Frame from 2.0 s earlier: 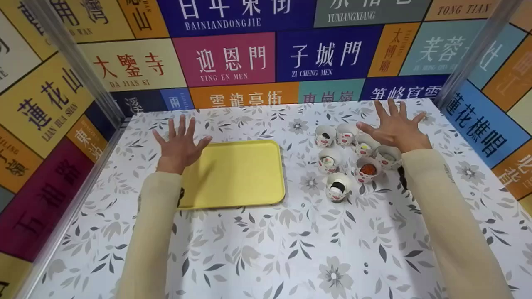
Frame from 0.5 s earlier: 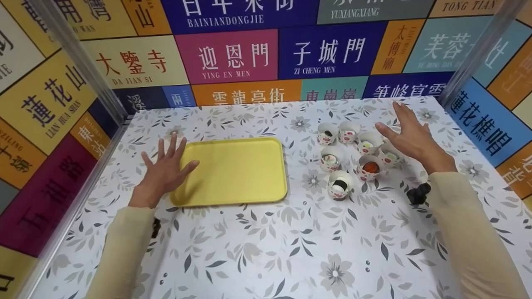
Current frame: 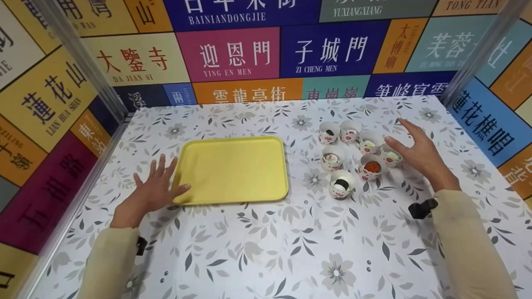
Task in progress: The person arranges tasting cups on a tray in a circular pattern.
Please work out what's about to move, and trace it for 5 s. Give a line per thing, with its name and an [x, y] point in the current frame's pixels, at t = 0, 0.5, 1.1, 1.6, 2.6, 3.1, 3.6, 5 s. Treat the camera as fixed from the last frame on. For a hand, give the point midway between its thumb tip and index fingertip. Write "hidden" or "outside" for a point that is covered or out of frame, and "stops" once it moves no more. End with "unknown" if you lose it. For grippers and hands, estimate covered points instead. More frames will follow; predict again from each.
paper cup with pale green food: [391, 155] [391, 155] [391, 155] [393, 154] [393, 154] [395, 152] [395, 146] [358, 126]
left hand: [188, 167] [188, 179] [187, 186] stops
right hand: [397, 125] [398, 137] [396, 144] [396, 144] [397, 144] [398, 142] [398, 135] [357, 115]

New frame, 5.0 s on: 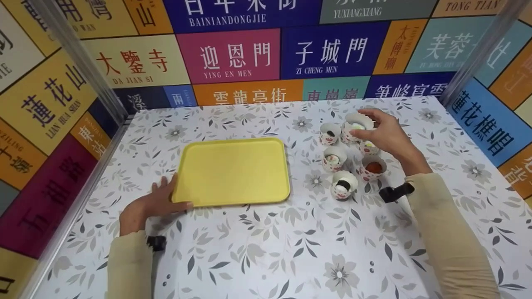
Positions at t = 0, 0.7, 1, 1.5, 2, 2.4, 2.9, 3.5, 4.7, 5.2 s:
paper cup with pale green food: [359, 127] [323, 124] [305, 126] [282, 126] [259, 135] [247, 138] [236, 142] [231, 144] stops
right hand: [358, 116] [324, 116] [307, 118] [284, 120] [262, 129] [250, 132] [239, 136] [234, 139] [249, 123] [267, 127]

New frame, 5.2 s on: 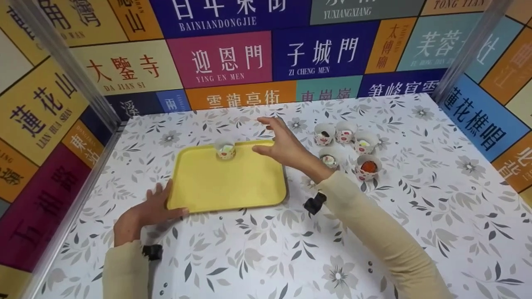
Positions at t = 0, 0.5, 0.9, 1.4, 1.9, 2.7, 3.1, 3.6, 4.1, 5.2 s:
paper cup with black-and-white sushi: [338, 187] [338, 187] [338, 187] [338, 187] [338, 187] [339, 185] [340, 185] [338, 185] [336, 184] [313, 168]
right hand: [261, 130] [288, 132] [314, 142] [333, 155] [338, 167] [340, 178] [338, 179] [336, 179] [334, 177] [313, 163]

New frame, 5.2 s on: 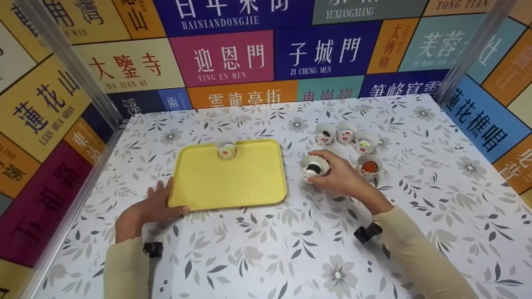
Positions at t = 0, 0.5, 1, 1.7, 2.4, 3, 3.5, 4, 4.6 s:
paper cup with black-and-white sushi: [314, 168] [299, 163] [282, 162] [262, 158] [250, 152] [246, 150] stops
right hand: [314, 163] [299, 154] [283, 155] [263, 152] [252, 147] [251, 146] [249, 145] [249, 145] [249, 141]

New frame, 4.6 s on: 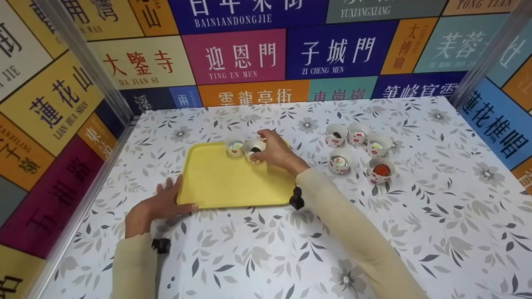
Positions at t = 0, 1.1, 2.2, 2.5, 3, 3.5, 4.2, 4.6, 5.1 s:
right hand: [259, 140] [289, 135] [350, 143] [362, 146] [378, 148] [384, 155] [381, 163] stops

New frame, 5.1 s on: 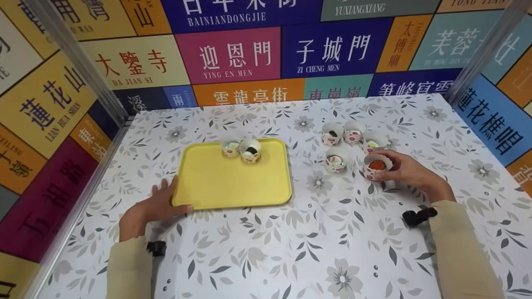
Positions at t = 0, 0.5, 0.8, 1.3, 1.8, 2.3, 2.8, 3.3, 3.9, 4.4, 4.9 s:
paper cup with red-orange food: [377, 166] [377, 162] [376, 160] [367, 159] [357, 157] [338, 152] [311, 148] [281, 153] [262, 162] [258, 166] [258, 167]
right hand: [376, 161] [376, 156] [375, 154] [367, 153] [356, 152] [338, 143] [312, 141] [282, 148] [264, 159] [261, 164] [261, 163]

